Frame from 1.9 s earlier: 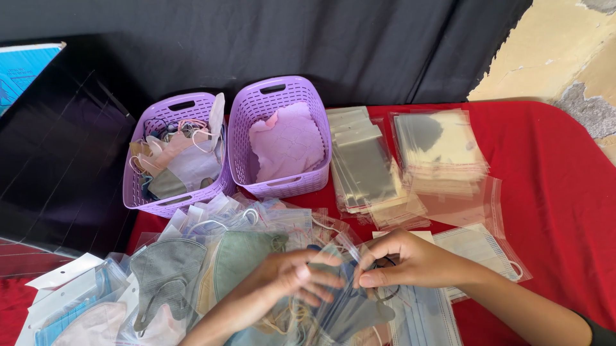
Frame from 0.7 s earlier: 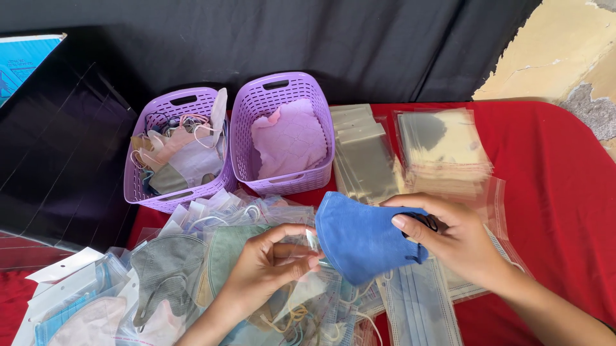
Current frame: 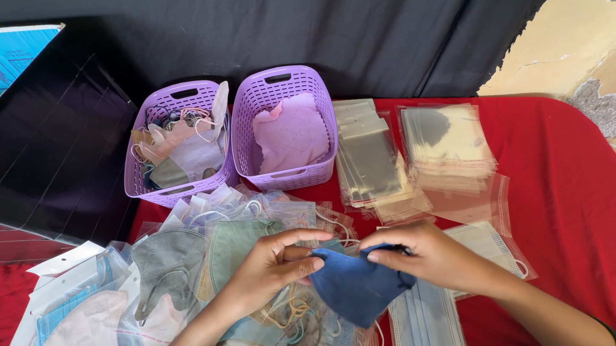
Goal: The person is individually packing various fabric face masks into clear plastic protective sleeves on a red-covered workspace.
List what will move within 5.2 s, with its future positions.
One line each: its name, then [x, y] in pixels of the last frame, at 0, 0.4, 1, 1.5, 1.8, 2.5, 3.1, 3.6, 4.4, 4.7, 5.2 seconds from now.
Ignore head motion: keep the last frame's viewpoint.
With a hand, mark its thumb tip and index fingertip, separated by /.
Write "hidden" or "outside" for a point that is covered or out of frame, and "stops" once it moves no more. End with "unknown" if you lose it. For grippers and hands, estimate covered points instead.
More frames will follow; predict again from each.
blue fabric face mask: [358, 284] [347, 288] [365, 232] [356, 231] [346, 233] [348, 235] [343, 255] [348, 252] [339, 280] [344, 252] [340, 247]
clear plastic sleeve: [332, 274] [330, 266] [301, 243] [314, 245] [309, 241] [303, 236] [323, 248] [333, 246] [327, 274] [333, 250] [339, 244]
left hand: [321, 263]/[334, 237] [325, 268]/[336, 239] [311, 249]/[316, 219] [323, 260]/[313, 221] [308, 247]/[300, 221] [312, 246]/[293, 200] [309, 249]/[300, 220] [312, 248]/[312, 230] [326, 267]/[318, 210] [312, 245]/[305, 211] [313, 243]/[312, 218]
right hand: [372, 260]/[355, 250] [358, 267]/[351, 261] [390, 219]/[385, 206] [384, 227]/[381, 214] [380, 239]/[374, 216] [380, 235]/[373, 217] [380, 254]/[366, 242] [372, 244]/[361, 230] [366, 258]/[354, 238] [376, 243]/[366, 220] [372, 248]/[360, 226]

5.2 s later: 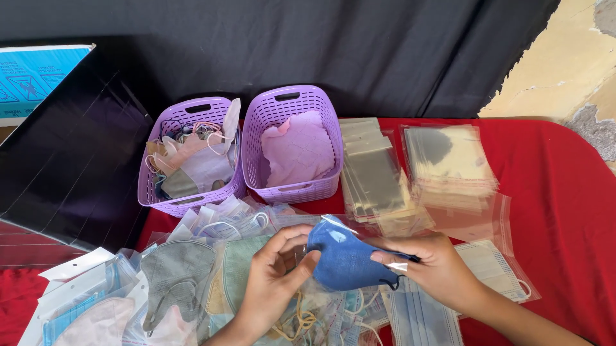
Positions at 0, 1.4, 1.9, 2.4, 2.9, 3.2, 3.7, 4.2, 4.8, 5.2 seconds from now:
blue fabric face mask: [347, 258] [283, 276] stops
clear plastic sleeve: [346, 255] [290, 278] stops
lavender fabric face mask: [207, 167] [207, 167] [207, 167] [196, 151] [328, 241] [322, 220] [342, 247] [342, 250] [339, 257] [331, 233]
clear plastic sleeve: hidden hidden hidden hidden hidden hidden [443, 167] [469, 153] [353, 249] [367, 237]
left hand: [318, 256]/[317, 231] [258, 251]/[255, 230] [195, 147]/[195, 150] [185, 138]/[187, 134] [307, 230]/[302, 183] [308, 234]/[315, 202] [331, 257]/[336, 220] [328, 254]/[338, 225] [324, 230]/[349, 234] [312, 234]/[321, 215]
right hand: [375, 263]/[364, 241] [399, 261]/[386, 230] [371, 279]/[361, 254] [369, 289]/[355, 262] [387, 268]/[373, 244] [381, 277]/[364, 254] [444, 159]/[444, 141] [470, 142]/[470, 142] [378, 268]/[367, 271] [412, 186]/[393, 170]

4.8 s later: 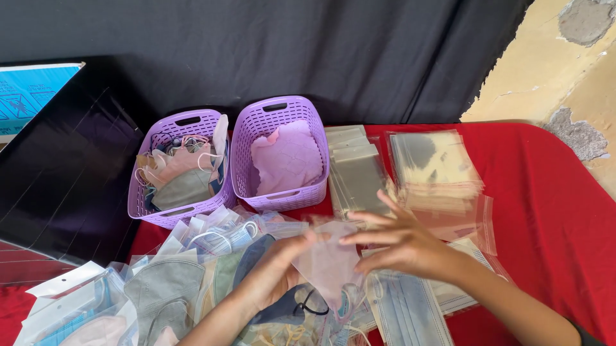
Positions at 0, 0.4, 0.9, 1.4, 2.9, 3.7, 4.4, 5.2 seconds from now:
lavender fabric face mask: [327, 259] [318, 236] [341, 218] [343, 201] [348, 281] [346, 301] [403, 212] [360, 301]
clear plastic sleeve: [342, 252] [354, 239] [333, 255] [319, 253] [337, 271] [350, 312] [314, 289] [325, 294]
left hand: [312, 234]/[337, 238] [301, 238]/[309, 220] [295, 232]/[308, 224] [290, 231]/[301, 215] [271, 256]/[302, 254] [337, 326]/[330, 336] [314, 271]/[320, 257] [322, 275]/[329, 258]
right hand: [367, 270]/[356, 273] [396, 189]/[378, 175] [369, 228]/[370, 219] [373, 225]/[361, 198] [379, 262]/[369, 268] [355, 293]/[349, 296] [415, 210]/[418, 194] [368, 280]/[354, 271]

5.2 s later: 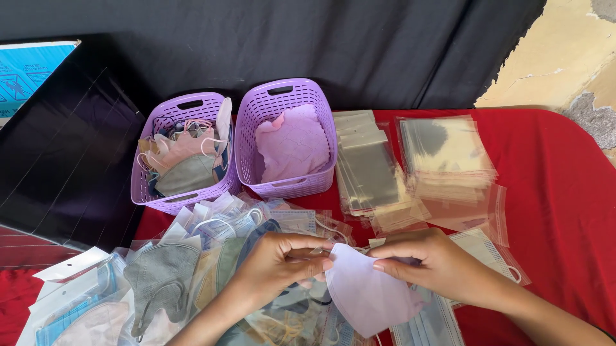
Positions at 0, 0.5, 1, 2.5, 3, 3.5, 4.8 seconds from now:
lavender fabric face mask: [369, 291] [357, 309] [369, 231] [350, 233] [359, 235] [354, 233] [350, 254]
clear plastic sleeve: [332, 284] [341, 298] [321, 224] [319, 230] [324, 233] [330, 231] [346, 247]
left hand: [330, 265]/[337, 247] [347, 298]/[360, 249] [323, 250]/[312, 188] [328, 241]/[313, 196] [323, 240]/[326, 197] [324, 237]/[316, 201] [341, 260]/[334, 230]
right hand: [378, 271]/[363, 261] [350, 287]/[347, 280] [390, 220]/[387, 213] [371, 249]/[365, 242] [380, 233]/[372, 216] [381, 237]/[375, 215] [371, 258]/[366, 235]

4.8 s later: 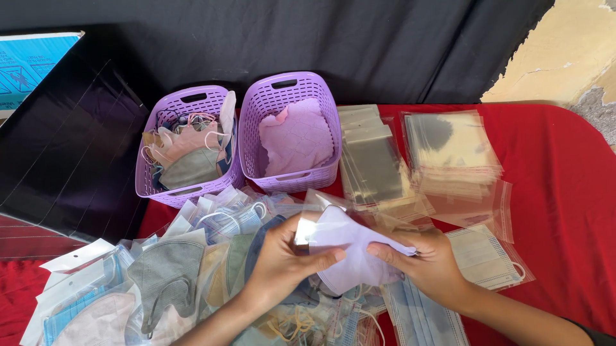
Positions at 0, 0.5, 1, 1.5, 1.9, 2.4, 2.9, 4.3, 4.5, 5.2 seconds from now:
lavender fabric face mask: [352, 250] [357, 249] [355, 244] [359, 246] [278, 280] [262, 270] stops
clear plastic sleeve: [348, 242] [361, 245] [359, 242] [370, 246] [287, 275] [235, 279] stops
light gray fabric face mask: [191, 168] [191, 168] [191, 168] [191, 168] [191, 168] [191, 168] [194, 142] [347, 246] [355, 247] [349, 255]
clear plastic sleeve: hidden hidden hidden hidden hidden hidden hidden [451, 156] [457, 162] [337, 217]
left hand: [344, 255]/[337, 225] [344, 250]/[338, 219] [333, 241]/[327, 215] [326, 230]/[325, 229] [251, 245]/[248, 235] [175, 146]/[193, 142] [185, 138]/[184, 131] [332, 242]/[322, 198] [330, 244]/[341, 220] [340, 242]/[344, 220]
right hand: [374, 254]/[369, 230] [373, 247]/[366, 223] [367, 252]/[362, 233] [364, 258]/[372, 263] [381, 269]/[365, 244] [371, 273]/[358, 237] [372, 272]/[359, 238] [468, 155]/[459, 155] [473, 145]/[470, 143] [377, 242]/[366, 237]

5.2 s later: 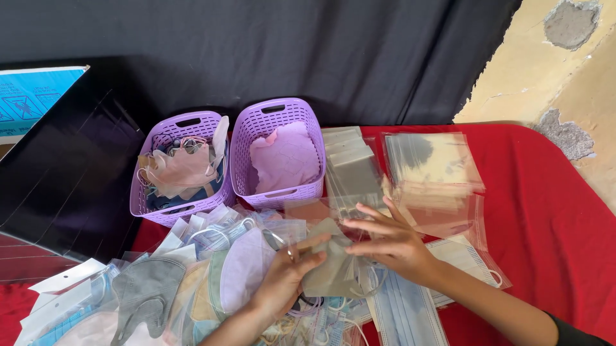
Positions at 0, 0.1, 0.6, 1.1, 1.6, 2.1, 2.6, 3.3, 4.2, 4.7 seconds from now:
light gray fabric face mask: [330, 261] [330, 254] [336, 258] [355, 218] [359, 262] [350, 285] [375, 204] [390, 229] [366, 300] [360, 308]
clear plastic sleeve: [322, 231] [322, 223] [336, 232] [320, 223] [347, 260] [336, 276] [330, 271] [325, 279] [336, 287] [348, 288]
left hand: [325, 254]/[330, 234] [317, 248]/[325, 232] [326, 255]/[336, 240] [309, 248]/[305, 240] [330, 269]/[343, 268] [274, 221]/[322, 237] [325, 279]/[330, 265] [322, 280]/[332, 261] [330, 283]/[342, 268] [342, 299]/[345, 293]
right hand: [360, 253]/[349, 249] [373, 228]/[359, 211] [359, 268]/[353, 260] [368, 230]/[363, 218] [402, 218]/[363, 251] [370, 276]/[362, 278] [401, 222]/[391, 204] [424, 242]/[434, 212] [385, 282]/[362, 270] [367, 299]/[362, 248]

